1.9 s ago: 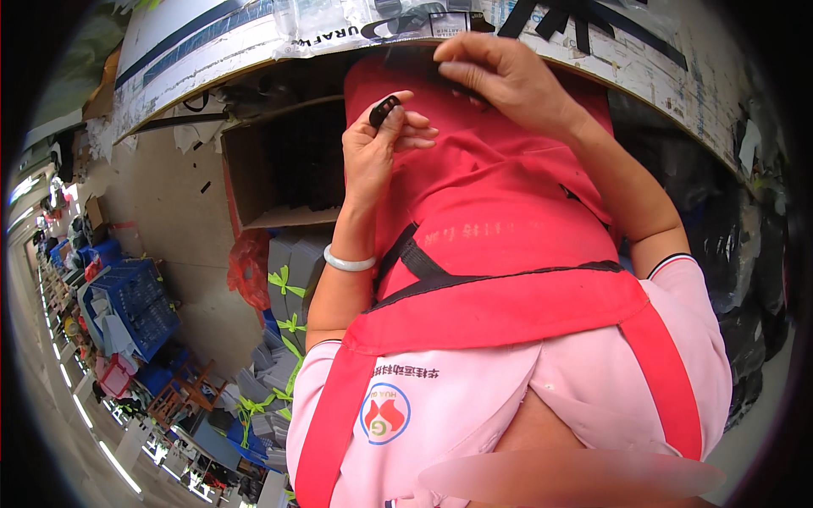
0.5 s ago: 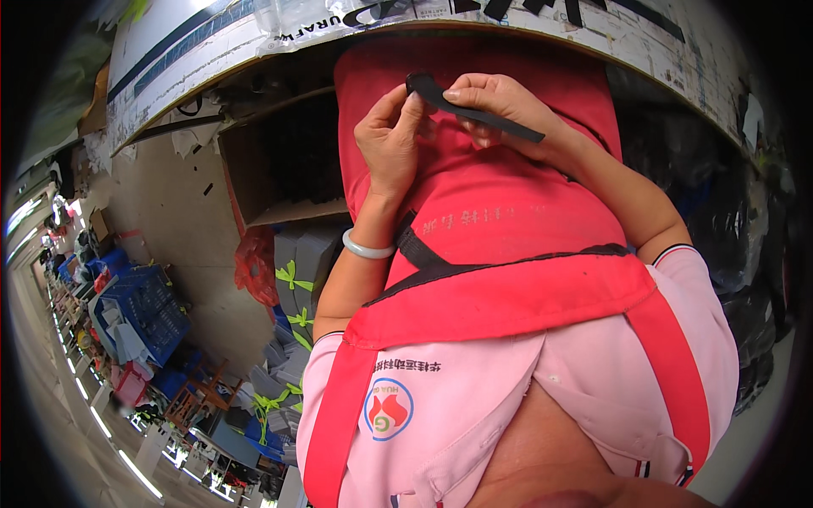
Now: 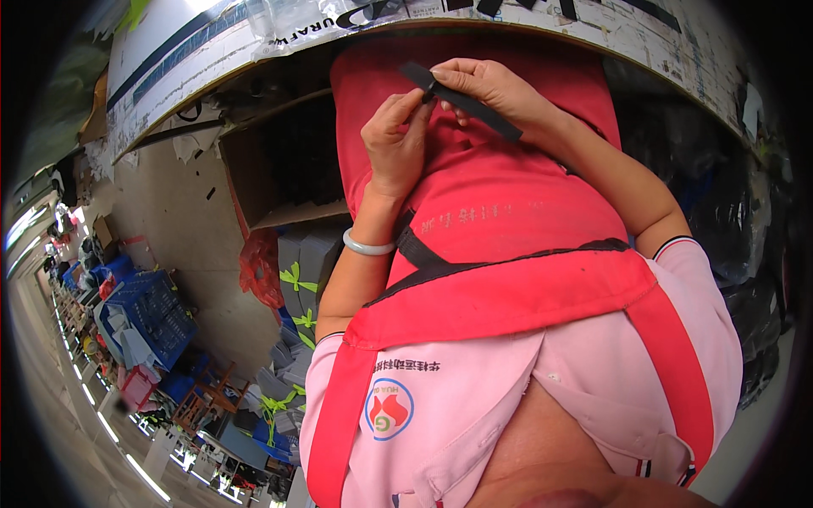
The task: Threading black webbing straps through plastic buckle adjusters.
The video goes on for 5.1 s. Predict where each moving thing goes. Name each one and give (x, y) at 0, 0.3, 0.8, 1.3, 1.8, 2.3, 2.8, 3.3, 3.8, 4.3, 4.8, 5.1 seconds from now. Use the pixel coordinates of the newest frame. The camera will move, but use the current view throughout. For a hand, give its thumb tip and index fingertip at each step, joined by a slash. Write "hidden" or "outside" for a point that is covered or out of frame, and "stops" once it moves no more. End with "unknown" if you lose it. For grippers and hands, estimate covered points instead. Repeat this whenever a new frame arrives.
black plastic buckle: (428, 91) (418, 92) (418, 85) (437, 101) (424, 132) hidden hidden hidden hidden hidden hidden hidden
black webbing strap: (465, 103) (450, 105) (432, 95) (441, 117) (430, 112) hidden hidden hidden hidden hidden hidden hidden
clear Duraflex plastic bag: (337, 15) (337, 15) (337, 15) (337, 15) (337, 15) (337, 15) (337, 15) outside outside outside outside outside
bunch of black plastic buckles: hidden hidden hidden hidden hidden outside outside outside outside outside outside (403, 3)
left hand: (428, 105)/(425, 89) (413, 91)/(424, 85) (414, 91)/(413, 78) (432, 113)/(434, 98) (412, 141)/(417, 129) (359, 35)/outside outside (346, 29)/outside (411, 25)/outside outside outside (420, 42)/(423, 70)
right hand: (441, 73)/(429, 83) (440, 86)/(435, 84) (443, 105)/(460, 112) (447, 89)/(450, 98) (435, 94)/(435, 89) (438, 109)/(435, 108) (451, 107)/(446, 104) (455, 47)/(450, 38) (439, 2)/outside (456, 15)/(445, 16) (466, 24)/(459, 26) (449, 40)/(432, 61)

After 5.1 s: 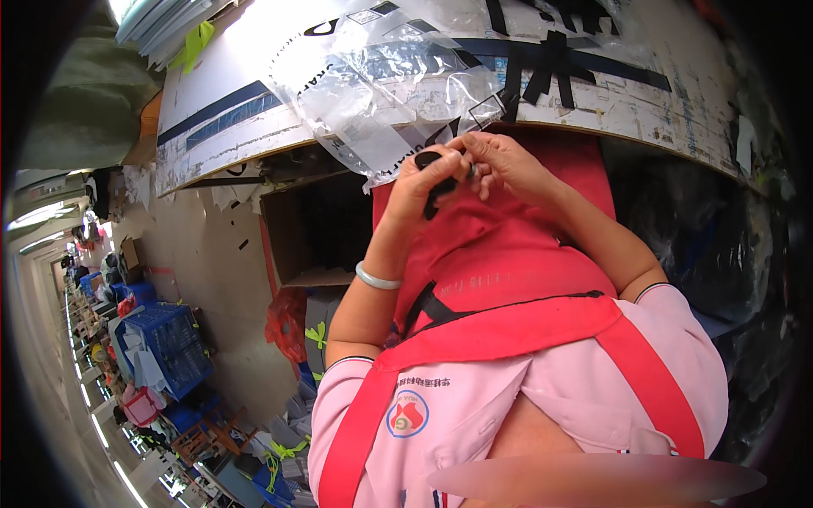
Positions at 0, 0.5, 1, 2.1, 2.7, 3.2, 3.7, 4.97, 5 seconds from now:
clear Duraflex plastic bag: (387, 86) (387, 86) (387, 86) (306, 137) (226, 267) stops
bunch of black plastic buckles: (434, 178) (425, 226) (446, 240) (258, 252) (317, 256) (366, 251) (354, 211) (480, 172) (484, 167)
black plastic buckle: hidden hidden hidden (388, 173) (388, 173) (388, 173) (381, 180) (460, 159) (461, 151)
black webbing strap: (567, 66) (567, 66) (567, 66) hidden hidden hidden hidden (540, 61) (542, 57)
left hand: (446, 149)/(447, 171) (406, 163)/(447, 182) (447, 182)/(475, 198) (248, 217)/(253, 216) (306, 225)/(320, 217) (388, 173)/(406, 171) (379, 176)/(376, 175) (451, 161)/(457, 168) (452, 157)/(457, 162)
right hand: (468, 143)/(455, 160) (480, 190)/(474, 183) (474, 200)/(467, 191) (475, 203)/(474, 204) (465, 204)/(463, 202) (425, 222)/(415, 214) (441, 218)/(436, 211) (536, 74)/(540, 66) (536, 70)/(539, 64)

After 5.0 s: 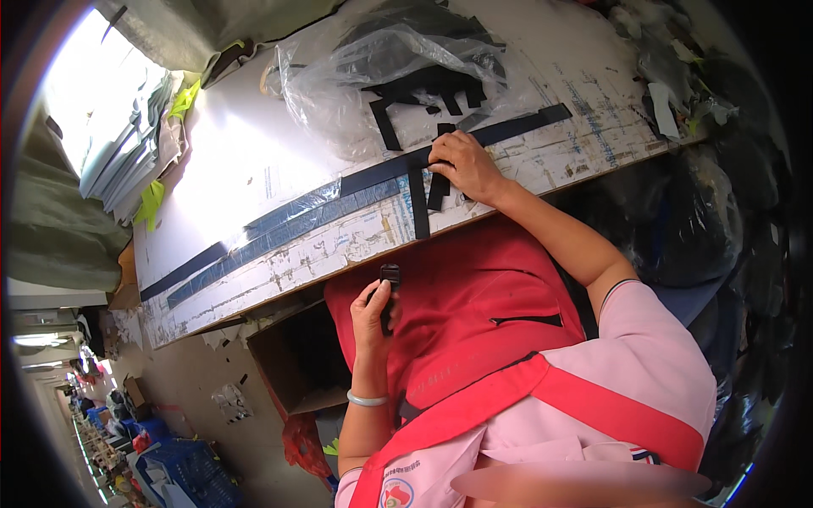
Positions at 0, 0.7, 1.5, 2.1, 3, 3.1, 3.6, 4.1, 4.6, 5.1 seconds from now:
bunch of black plastic buckles: (386, 314) (368, 282) (382, 308) (368, 303) (387, 338) (385, 339) (324, 371) (376, 334) (378, 321) (367, 307)
black plastic buckle: (390, 274) (377, 245) (389, 268) (386, 278) (415, 314) (413, 316) hidden hidden hidden hidden
black webbing strap: (432, 156) (409, 275) (402, 286) (387, 296) (392, 315) (389, 318) hidden hidden hidden hidden
black plastic buckle: hidden hidden hidden hidden hidden hidden hidden (375, 303) (378, 298) (377, 282)
left hand: (383, 283)/(390, 284) (380, 261)/(371, 250) (378, 278)/(383, 267) (384, 282)/(383, 274) (412, 324)/(409, 314) (410, 325)/(407, 316) (336, 356)/(326, 342) (388, 314)/(385, 301) (381, 296)/(386, 295) (381, 291)/(387, 291)
right hand: (432, 169)/(434, 161) (402, 250)/(405, 264) (396, 265)/(388, 270) (403, 287)/(418, 292) (403, 288)/(405, 288) (400, 292)/(402, 288) (369, 331)/(358, 324) (385, 303)/(385, 308) (411, 251)/(406, 246) (417, 232)/(403, 227)

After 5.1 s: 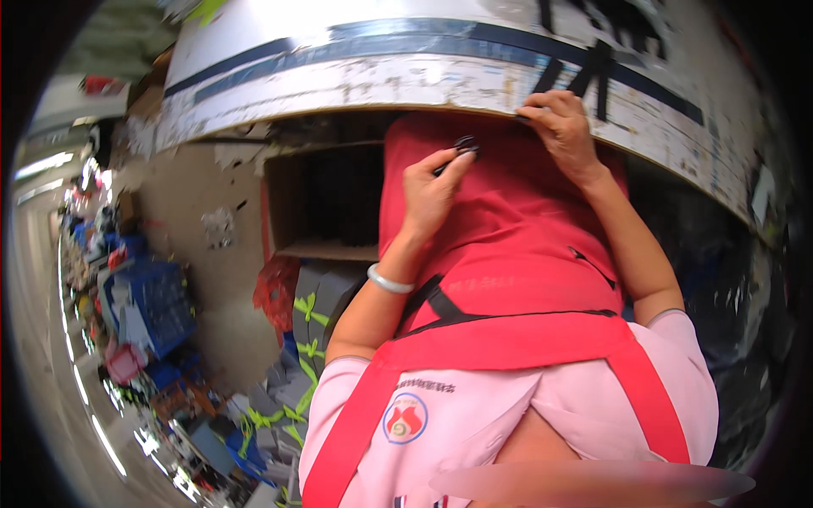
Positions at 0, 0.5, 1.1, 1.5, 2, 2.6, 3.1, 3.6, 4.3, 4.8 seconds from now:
bunch of black plastic buckles: (441, 168) (418, 172) (437, 181) (437, 173) (441, 199) (440, 172) (439, 196) (423, 216) (430, 230) (452, 208)
black plastic buckle: (466, 146) (442, 142) (460, 152) (463, 144) (463, 157) (471, 156) (483, 182) (467, 209) hidden hidden
black webbing strap: (546, 84) (496, 191) (510, 190) (516, 186) (497, 207) (486, 173) (478, 194) (467, 194) hidden hidden
black plastic buckle: hidden hidden hidden hidden hidden hidden hidden hidden (469, 173) (483, 203)
left hand: (467, 157)/(471, 162) (444, 157)/(444, 153) (463, 169)/(461, 158) (461, 164)/(459, 154) (450, 166)/(455, 159) (467, 159)/(465, 150) (475, 191)/(477, 177) (456, 217)/(459, 207) (449, 195)/(458, 177) (475, 195)/(482, 207)
right hand: (531, 121)/(521, 107) (466, 151)/(467, 157) (472, 146)/(473, 164) (478, 147)/(478, 168) (478, 155)/(470, 156) (490, 163)/(494, 169) (492, 172)/(487, 179) (471, 179)/(471, 170) (475, 170)/(470, 180) (487, 198)/(485, 194)

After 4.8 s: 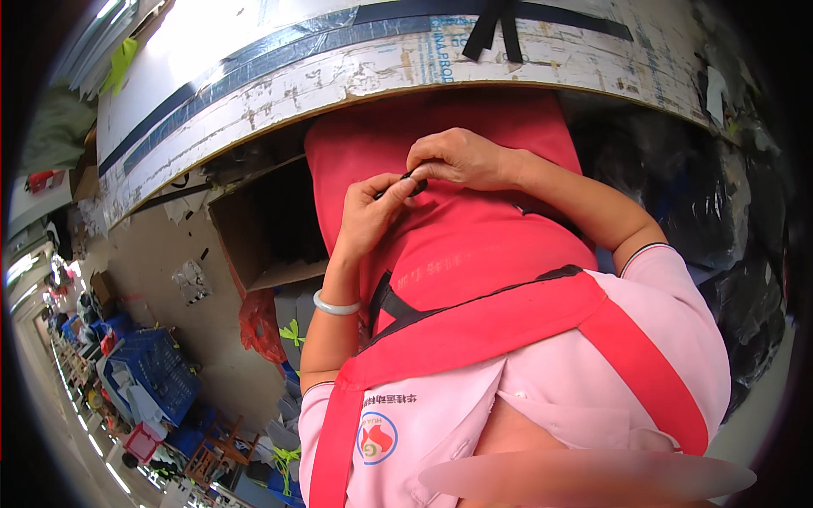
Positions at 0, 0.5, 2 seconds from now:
bunch of black plastic buckles: (384, 197) (388, 184) (383, 172)
black plastic buckle: (414, 183) (391, 149) (401, 134)
black webbing strap: (484, 28) (483, 31) (440, 173)
left hand: (403, 177)/(416, 187) (373, 153)/(390, 152) (395, 152)/(395, 132)
right hand: (415, 177)/(413, 172) (467, 91)/(460, 61) (421, 125)/(414, 136)

